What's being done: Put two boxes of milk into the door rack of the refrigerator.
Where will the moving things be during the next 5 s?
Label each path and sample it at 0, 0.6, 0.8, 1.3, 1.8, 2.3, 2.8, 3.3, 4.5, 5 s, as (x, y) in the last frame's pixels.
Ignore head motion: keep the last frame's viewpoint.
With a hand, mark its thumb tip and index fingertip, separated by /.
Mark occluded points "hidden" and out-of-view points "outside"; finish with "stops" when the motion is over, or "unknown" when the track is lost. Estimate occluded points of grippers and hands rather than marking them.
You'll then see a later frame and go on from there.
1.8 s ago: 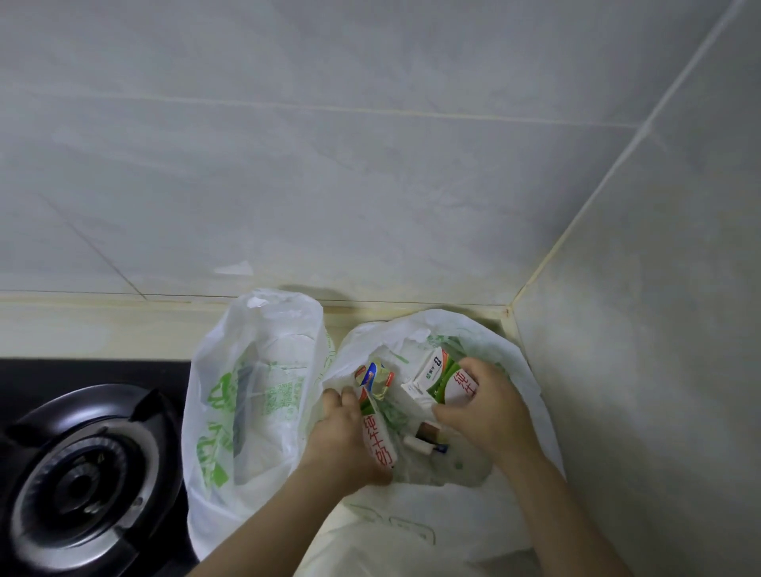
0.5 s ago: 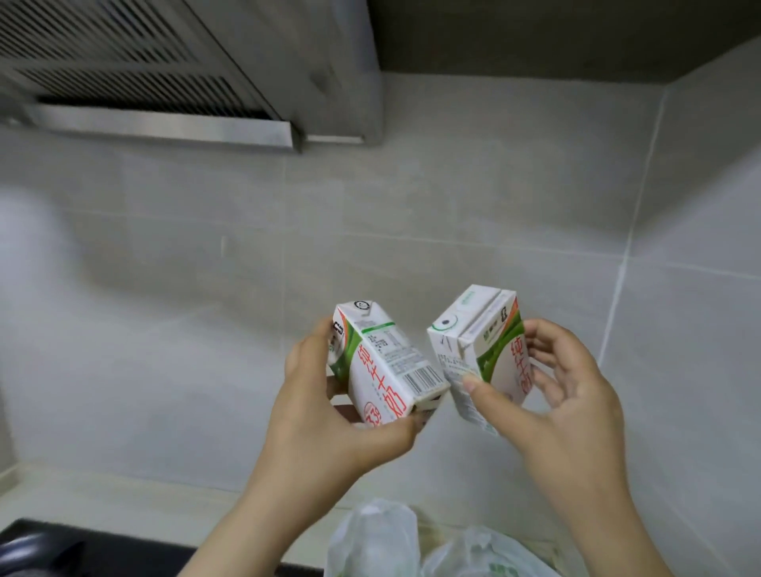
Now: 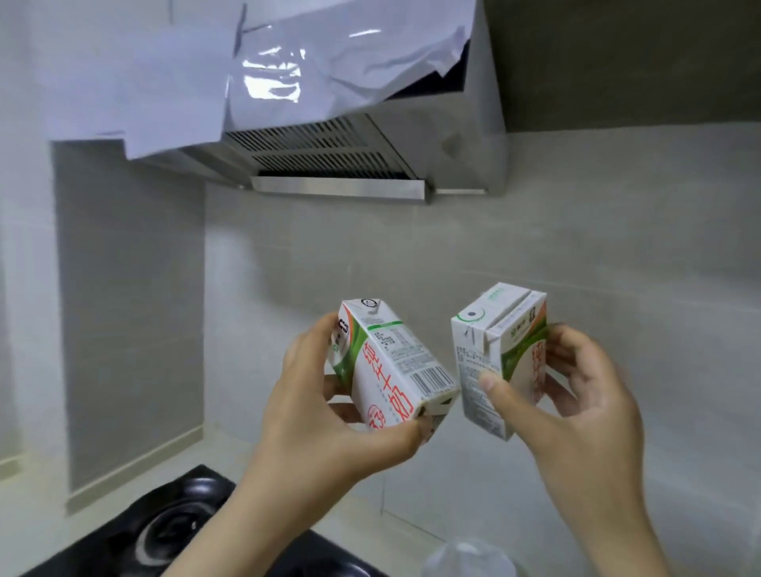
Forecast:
white and green milk carton: (501, 358) (77, 362) outside hidden hidden hidden hidden hidden hidden hidden
right hand: (493, 394)/(527, 330) outside/(104, 312) unknown

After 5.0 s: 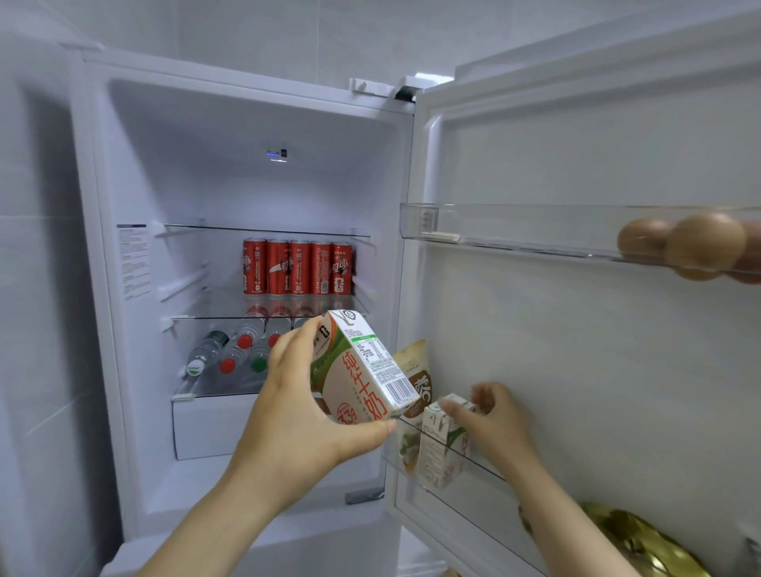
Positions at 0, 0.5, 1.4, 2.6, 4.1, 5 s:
white and green milk carton: (361, 370) (417, 394) (498, 457) (494, 460) (462, 465) hidden
left hand: (398, 440)/(338, 310) (450, 466)/(406, 322) (479, 420)/(462, 387) (505, 424)/(481, 429) outside/(679, 570) unknown
right hand: (442, 404)/(469, 391) (427, 380)/(428, 352) (509, 432)/(482, 393) (566, 483)/(559, 462) outside unknown

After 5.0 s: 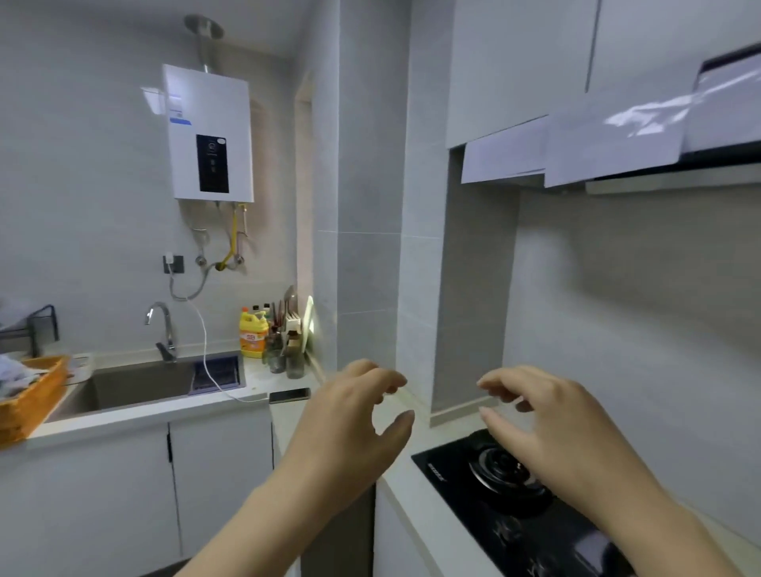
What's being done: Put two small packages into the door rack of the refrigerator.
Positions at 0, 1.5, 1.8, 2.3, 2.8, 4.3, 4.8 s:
left hand: (421, 407)/(418, 373) outside outside outside outside outside outside
right hand: (478, 411)/(470, 390) outside outside outside outside outside outside

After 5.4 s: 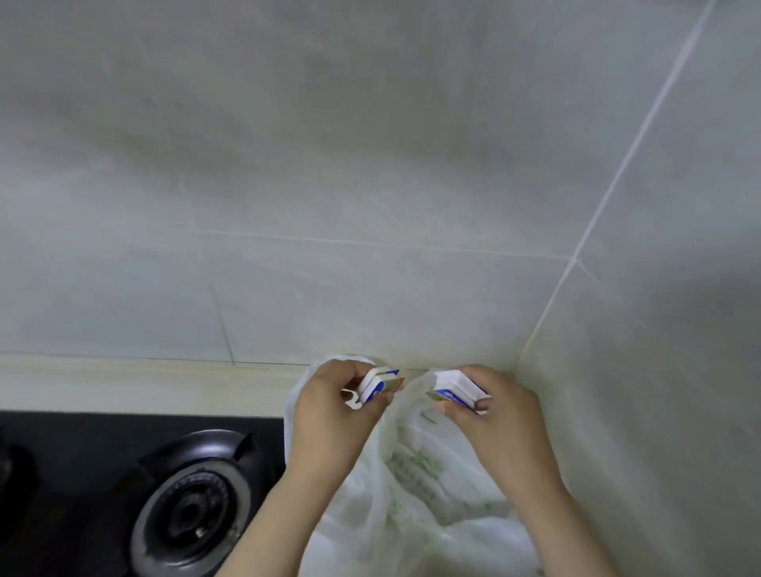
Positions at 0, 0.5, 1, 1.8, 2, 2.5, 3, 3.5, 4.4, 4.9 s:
small blue-labelled butter packs: (377, 385) (223, 399) hidden hidden hidden hidden hidden hidden hidden hidden
small blue-labelled butter packs: (458, 390) (348, 359) outside hidden hidden hidden hidden hidden hidden hidden
left hand: (388, 392)/(384, 379) (246, 409)/(226, 394) unknown
right hand: (442, 407)/(439, 388) (326, 391)/(324, 367) outside unknown

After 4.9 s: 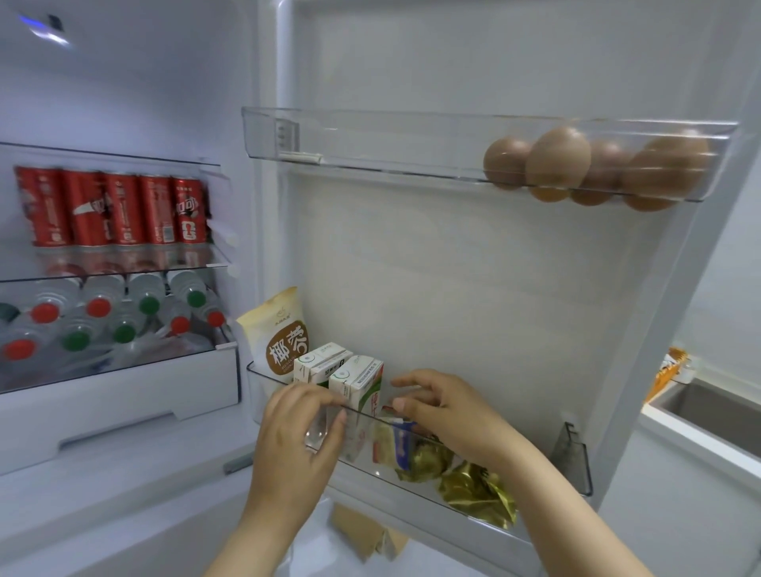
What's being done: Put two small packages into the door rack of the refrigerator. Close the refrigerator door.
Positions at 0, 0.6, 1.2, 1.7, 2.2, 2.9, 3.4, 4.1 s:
small blue-labelled butter packs: (405, 438) (430, 424) (430, 424) (430, 424) (430, 424) hidden hidden hidden
white refrigerator door: (452, 268) (452, 268) (452, 268) (461, 281) (457, 356) (137, 303) (78, 222) (124, 190)
left hand: (346, 410)/(349, 405) (352, 408)/(351, 403) (514, 436)/(522, 416) (579, 493)/(596, 472) outside unknown
right hand: (393, 401)/(388, 381) (459, 388)/(450, 381) (677, 404)/(675, 388) (654, 414)/(642, 360) outside outside/(124, 551) outside outside

